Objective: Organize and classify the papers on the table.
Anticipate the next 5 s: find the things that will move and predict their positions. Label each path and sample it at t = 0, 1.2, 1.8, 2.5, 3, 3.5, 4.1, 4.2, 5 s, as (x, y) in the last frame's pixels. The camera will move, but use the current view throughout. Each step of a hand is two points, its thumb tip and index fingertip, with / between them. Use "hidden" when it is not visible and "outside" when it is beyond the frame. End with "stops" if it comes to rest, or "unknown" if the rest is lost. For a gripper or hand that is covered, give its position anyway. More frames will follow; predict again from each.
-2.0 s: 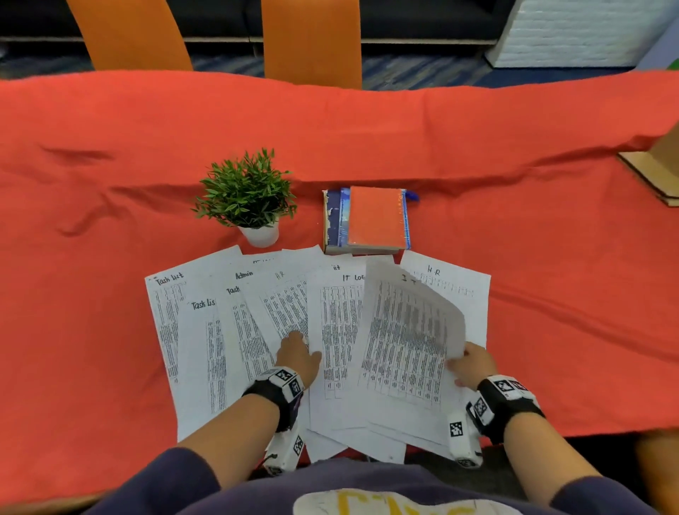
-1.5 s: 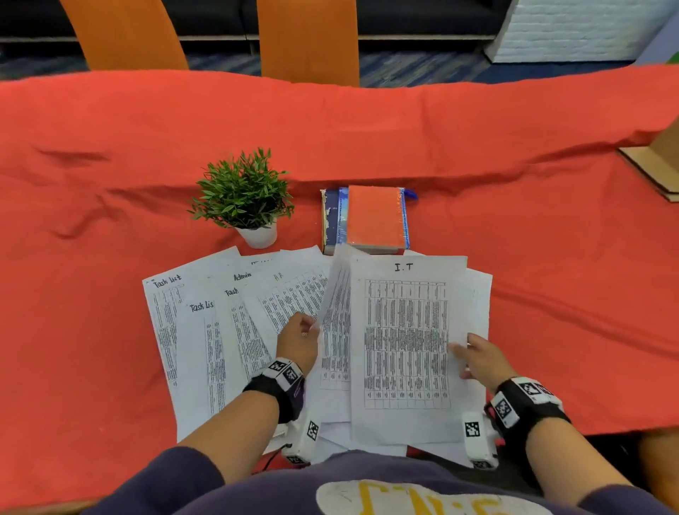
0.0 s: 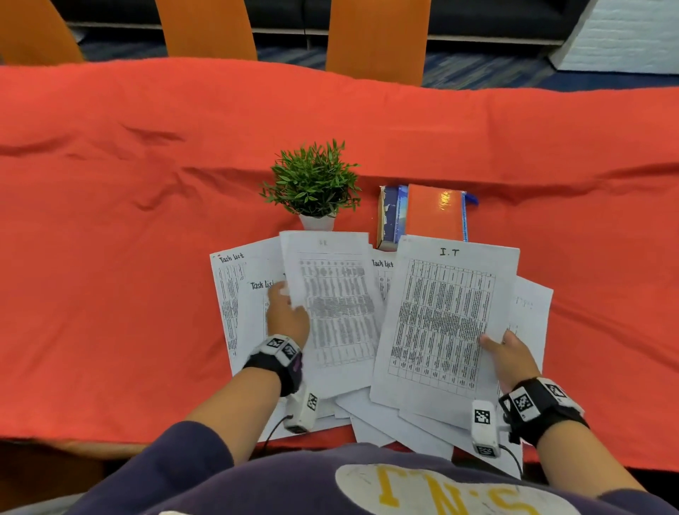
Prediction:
paper stack begun with the I.T sheet: (443, 327) (431, 334) (428, 331) (444, 292) (377, 329) (407, 330) (407, 334) (406, 333) (416, 319)
printed sheets with faint HR heading: (334, 310) (337, 341) (320, 310) (361, 302) hidden hidden hidden hidden hidden
printed sheets headed Admin: (301, 266) (301, 266) (301, 266) (301, 266) (301, 266) (301, 266) (310, 302) (309, 302) (275, 235)
left hand: (294, 310)/(287, 286) (295, 335)/(296, 323) (273, 295)/(286, 286) (300, 289)/(302, 287) (317, 313)/(313, 303) (294, 331)/(283, 309) (298, 331)/(302, 337) (303, 329)/(298, 339) (228, 263)/(244, 242)
right hand: (480, 336)/(481, 334) (465, 338)/(464, 331) (466, 332)/(469, 324) (439, 299)/(432, 288) (413, 331)/(412, 313) (441, 336)/(447, 320) (446, 342)/(449, 324) (445, 341)/(449, 323) (452, 325)/(454, 308)

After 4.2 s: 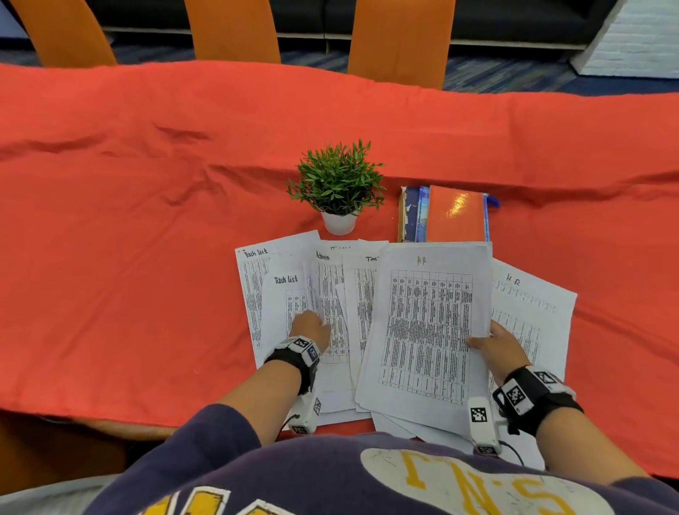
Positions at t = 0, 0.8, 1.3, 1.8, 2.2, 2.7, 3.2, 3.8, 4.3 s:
paper stack begun with the I.T sheet: (428, 331) (438, 317) (437, 310) (427, 323) (389, 320) (419, 322) (416, 322) stops
printed sheets headed Admin: (331, 297) (308, 225) (359, 269) (370, 316) hidden hidden hidden hidden hidden
printed sheets headed Task List: (279, 310) (279, 310) (279, 310) (279, 310) (279, 310) (279, 310) (306, 328) (327, 295) (331, 300)
left hand: (325, 323)/(322, 332) (264, 253)/(279, 234) (307, 289)/(292, 270) (322, 335)/(324, 317) (332, 328)/(337, 302) (291, 338)/(274, 327) (282, 337)/(277, 320) (312, 297)/(314, 298) (331, 316)/(327, 316)
right hand: (467, 340)/(470, 323) (473, 325)/(476, 308) (447, 325)/(443, 313) (438, 333)/(428, 313) (430, 309)/(420, 308) (455, 335)/(456, 320) stops

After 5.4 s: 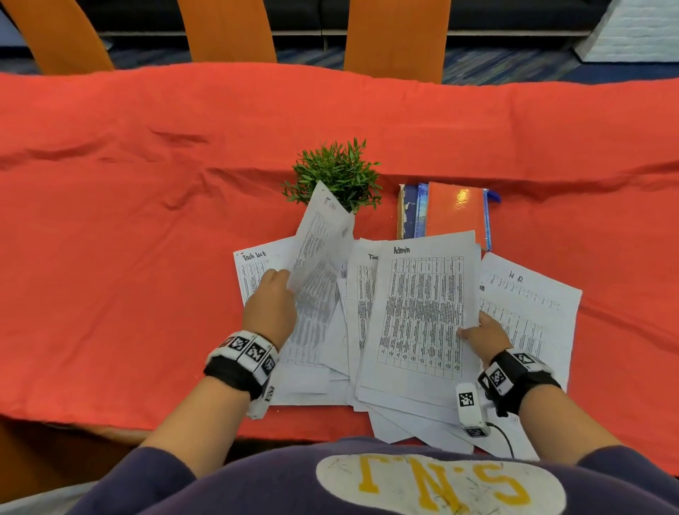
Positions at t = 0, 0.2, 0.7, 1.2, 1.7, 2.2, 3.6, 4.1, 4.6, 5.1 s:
paper stack begun with the I.T sheet: (419, 321) (427, 317) (387, 304) (400, 283) (396, 281) (403, 291) (390, 317) (400, 312) (409, 261) (408, 281)
left hand: (288, 288)/(290, 281) (283, 288)/(287, 257) (336, 291)/(335, 282) (347, 291)/(335, 264) (355, 270)/(338, 251) (355, 264)/(352, 253) (321, 310)/(318, 296) (338, 296)/(336, 285) (332, 237)/(322, 232) (347, 271)/(343, 257)
right hand: (457, 332)/(465, 318) (466, 325)/(476, 311) (445, 318)/(438, 298) (435, 291)/(436, 273) (423, 280)/(427, 265) (422, 280)/(429, 258) (455, 327)/(457, 311) (467, 309)/(499, 280) (443, 250)/(441, 238) (423, 285)/(429, 271)

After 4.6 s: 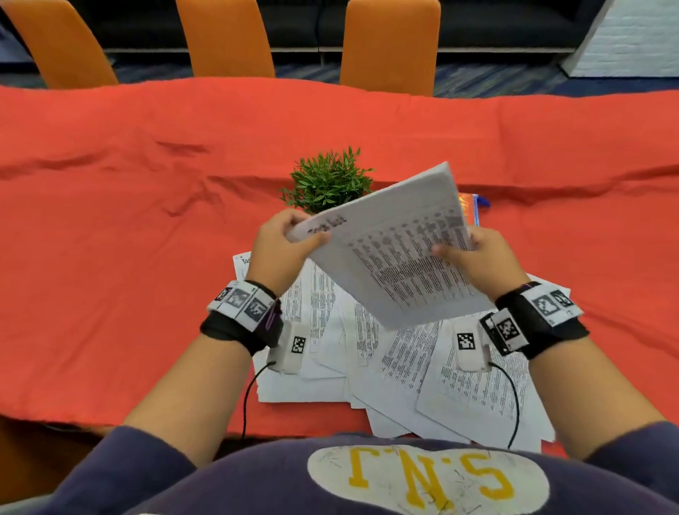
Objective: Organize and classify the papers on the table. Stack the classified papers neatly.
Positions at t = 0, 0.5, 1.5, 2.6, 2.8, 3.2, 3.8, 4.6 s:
paper stack begun with the I.T sheet: (398, 253) (399, 274) (296, 267) (168, 338) (160, 334) stops
paper stack begun with the orange ADMIN sheet: hidden hidden hidden (312, 280) (294, 270) (269, 288) (336, 305) (369, 317)
printed sheet headed H.R: hidden hidden hidden (273, 325) (273, 325) (273, 325) (273, 325) (302, 317)
left hand: (327, 234)/(318, 230) (342, 268)/(338, 255) (262, 284)/(264, 273) (137, 347)/(135, 347) (175, 311)/(153, 299) (264, 290)/(270, 286) (280, 316)/(282, 308) (271, 317)/(277, 320)
right hand: (432, 247)/(429, 236) (414, 281)/(420, 268) (332, 295)/(335, 283) (312, 309)/(312, 317) (290, 298)/(290, 305) (267, 319)/(266, 315) (378, 311)/(376, 305) (409, 322)/(410, 318)

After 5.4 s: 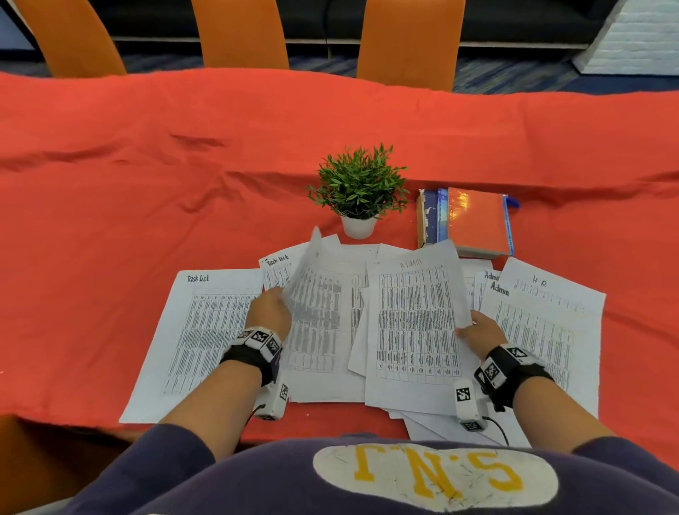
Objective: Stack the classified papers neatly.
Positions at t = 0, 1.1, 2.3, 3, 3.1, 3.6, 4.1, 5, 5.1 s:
paper stack begun with the orange ADMIN sheet: (416, 327) (402, 331) (413, 329) (428, 326) (432, 324) (451, 337) (395, 323) (427, 316) (425, 316)
printed sheets headed IT Logs: hidden (329, 278) (340, 311) (330, 261) (338, 252) (386, 301) hidden hidden hidden
left hand: (275, 299)/(285, 299) (338, 314)/(328, 300) (313, 321)/(310, 320) (282, 272)/(291, 273) (277, 261)/(290, 259) (321, 298)/(314, 274) (340, 311)/(339, 300) (308, 313)/(306, 320) (300, 320)/(293, 327)
right hand: (457, 330)/(457, 316) (435, 334)/(432, 323) (448, 332)/(448, 323) (464, 332)/(465, 321) (472, 328)/(474, 314) (443, 314)/(437, 297) (421, 323)/(430, 315) (457, 325)/(462, 316) (455, 326)/(461, 316)

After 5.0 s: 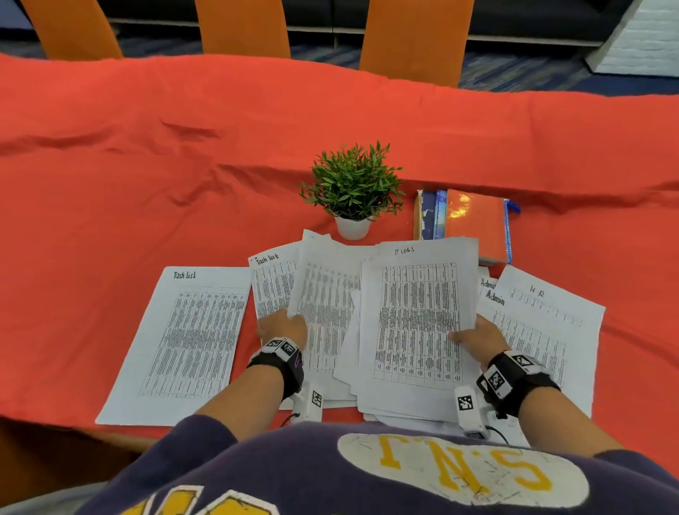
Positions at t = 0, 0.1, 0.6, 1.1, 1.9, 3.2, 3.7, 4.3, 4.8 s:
paper stack begun with the orange ADMIN sheet: (418, 324) (416, 324) (408, 328) (402, 329) (364, 321) (413, 339) (411, 340) (411, 340) (432, 321)
printed sheets headed IT: hidden hidden hidden (332, 320) (332, 320) (326, 312) (327, 322) (331, 306) (345, 243)
left hand: (295, 317)/(293, 324) (286, 324)/(279, 330) (298, 317)/(292, 318) (245, 300)/(238, 262) (305, 309)/(308, 306) (320, 326)/(318, 330) (301, 329)/(294, 327) (291, 310)/(300, 307) (270, 253)/(268, 210)
right hand: (448, 336)/(454, 326) (446, 336)/(453, 326) (440, 340)/(443, 329) (436, 341)/(443, 326) (407, 337)/(401, 323) (446, 345)/(453, 335) (448, 348)/(453, 337) (449, 348)/(455, 339) (458, 327)/(469, 320)

